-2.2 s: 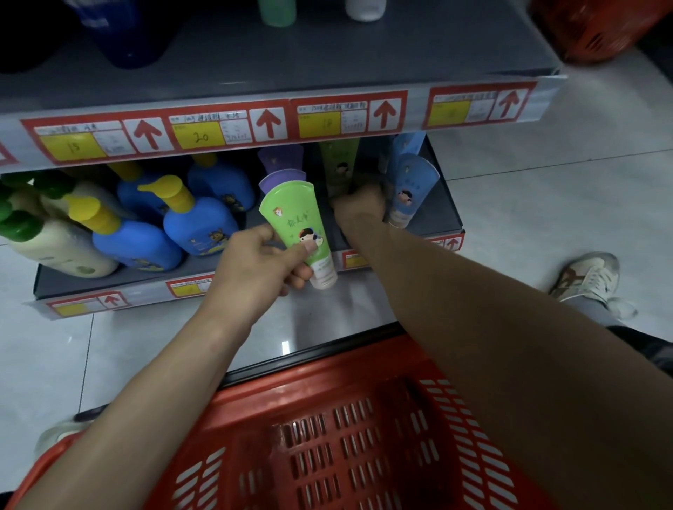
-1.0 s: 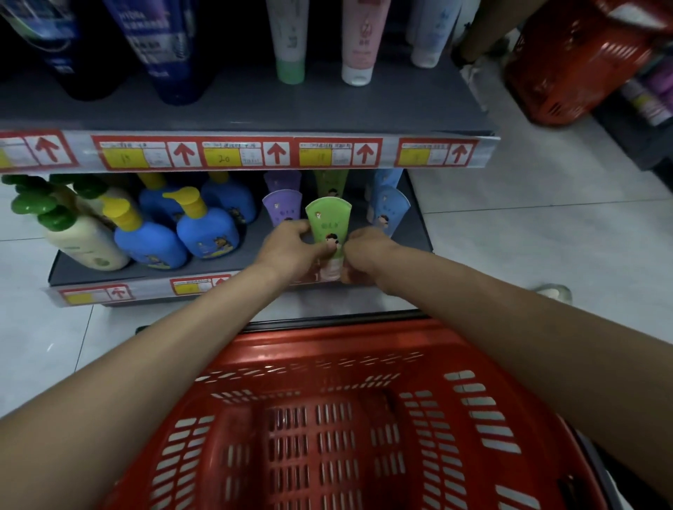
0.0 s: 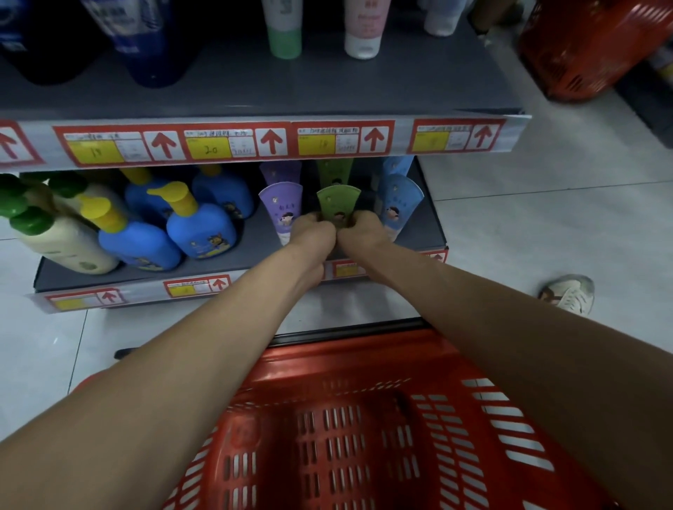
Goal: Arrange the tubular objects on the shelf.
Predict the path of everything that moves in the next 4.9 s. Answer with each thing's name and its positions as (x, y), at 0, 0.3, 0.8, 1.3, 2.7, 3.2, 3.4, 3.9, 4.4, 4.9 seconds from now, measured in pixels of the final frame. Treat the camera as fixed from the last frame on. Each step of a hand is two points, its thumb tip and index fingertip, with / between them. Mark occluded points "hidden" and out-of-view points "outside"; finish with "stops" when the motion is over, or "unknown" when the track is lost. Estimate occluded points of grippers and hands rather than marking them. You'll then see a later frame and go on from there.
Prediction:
blue cartoon tube: (397, 205) (397, 205) (397, 205) (397, 205) (386, 204) (398, 213) (395, 213) (384, 207) (374, 200) (373, 206)
left hand: (329, 233)/(338, 215) (334, 234)/(343, 217) (326, 245)/(329, 239) (346, 247)/(344, 249) (403, 226)/(378, 222) (410, 236)/(396, 230) (417, 235)/(392, 236) (410, 222)/(383, 229) (409, 225)/(391, 234) (407, 231)/(391, 237)
right hand: (329, 229)/(333, 230) (325, 228)/(334, 225) (343, 236)/(346, 239) (379, 249)/(379, 245) (450, 255)/(448, 258) (454, 251)/(456, 258) (444, 244)/(441, 245) (392, 215)/(401, 210) (390, 205)/(391, 203) (381, 199)/(387, 200)

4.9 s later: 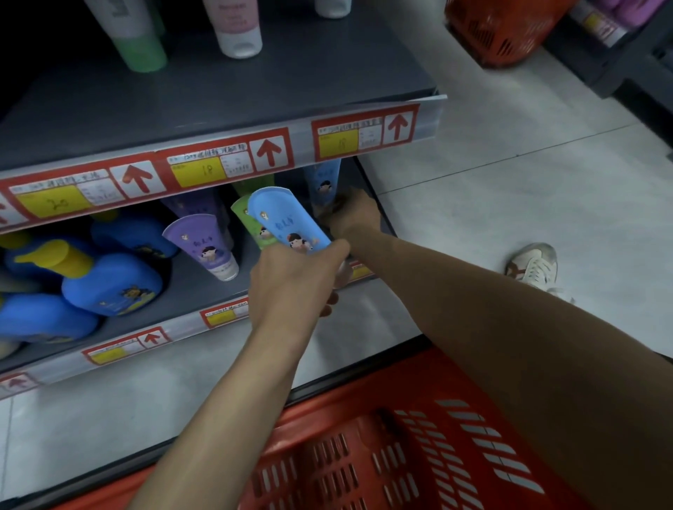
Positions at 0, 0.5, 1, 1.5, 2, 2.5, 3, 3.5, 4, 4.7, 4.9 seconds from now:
blue cartoon tube: (291, 229) (291, 229) (314, 234) (321, 231) (342, 213) (337, 210) (332, 201) (327, 216) stops
left hand: (341, 247)/(326, 256) (343, 245)/(326, 255) (356, 262)/(340, 267) (354, 258)/(335, 263) (340, 266)/(343, 257) (338, 240)/(335, 230) (332, 237)/(329, 228) (327, 252)/(322, 251) (302, 217)/(325, 191) unknown
right hand: (321, 207)/(328, 207) (327, 204)/(337, 200) (362, 224)/(360, 227) (354, 244)/(352, 248) (364, 235)/(359, 234) (335, 237)/(348, 222) (334, 232)/(345, 223) (355, 236)/(353, 220) (411, 203)/(394, 159) unknown

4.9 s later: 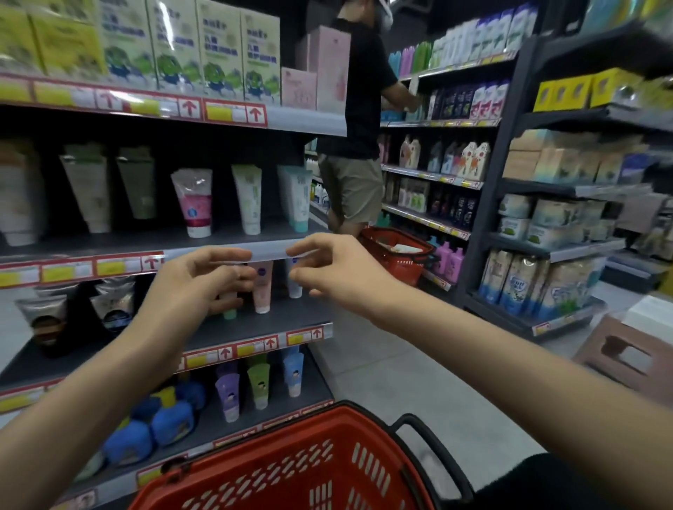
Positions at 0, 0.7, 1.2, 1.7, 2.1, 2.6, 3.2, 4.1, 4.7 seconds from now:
pale tube with green cap: (229, 311) (229, 311) (229, 311) (229, 311) (229, 288) stops
left hand: (236, 270)/(249, 257) (186, 318)/(195, 309) (208, 303)/(211, 298) (229, 305)/(214, 297) (228, 310)/(218, 299) (226, 314)/(222, 301) (225, 316)/(222, 304) (261, 314)/(266, 297) (234, 298)/(235, 281)
right hand: (292, 274)/(289, 253) (240, 311)/(237, 297) (245, 304)/(241, 293) (243, 310)/(246, 298) (234, 311)/(236, 302) (230, 318)/(234, 305) (231, 320)/(233, 306) (262, 310)/(268, 300) (269, 286)/(277, 274)

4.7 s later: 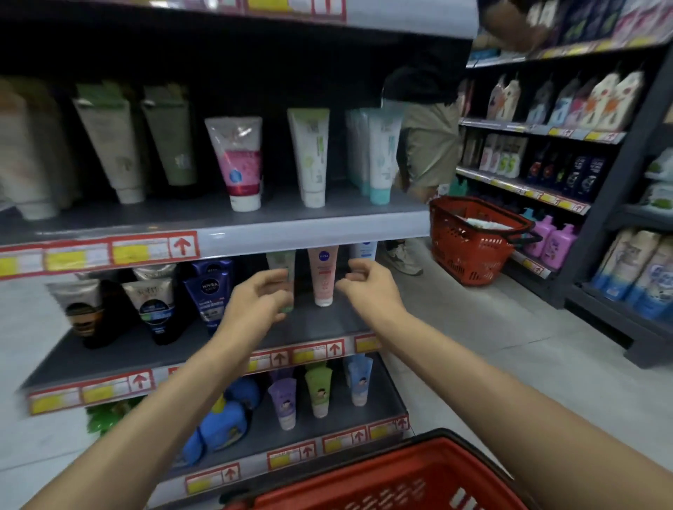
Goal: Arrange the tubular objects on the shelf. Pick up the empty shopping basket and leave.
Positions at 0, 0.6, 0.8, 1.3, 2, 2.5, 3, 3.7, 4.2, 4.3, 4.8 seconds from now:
empty red shopping basket: (384, 489) (384, 489) (384, 489) (384, 489) (384, 489) outside outside outside hidden hidden hidden

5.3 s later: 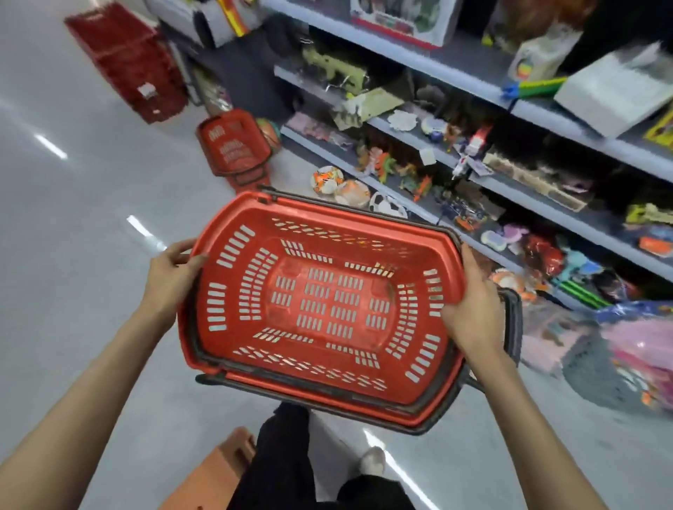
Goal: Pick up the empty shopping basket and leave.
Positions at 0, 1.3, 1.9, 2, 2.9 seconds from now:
empty red shopping basket: (326, 308) (17, 164) outside outside (69, 146)
left hand: (207, 252)/(204, 239) outside outside outside (4, 148)/outside
right hand: (441, 295)/(469, 241) (13, 63)/(12, 32) outside outside (80, 108)/(72, 93)

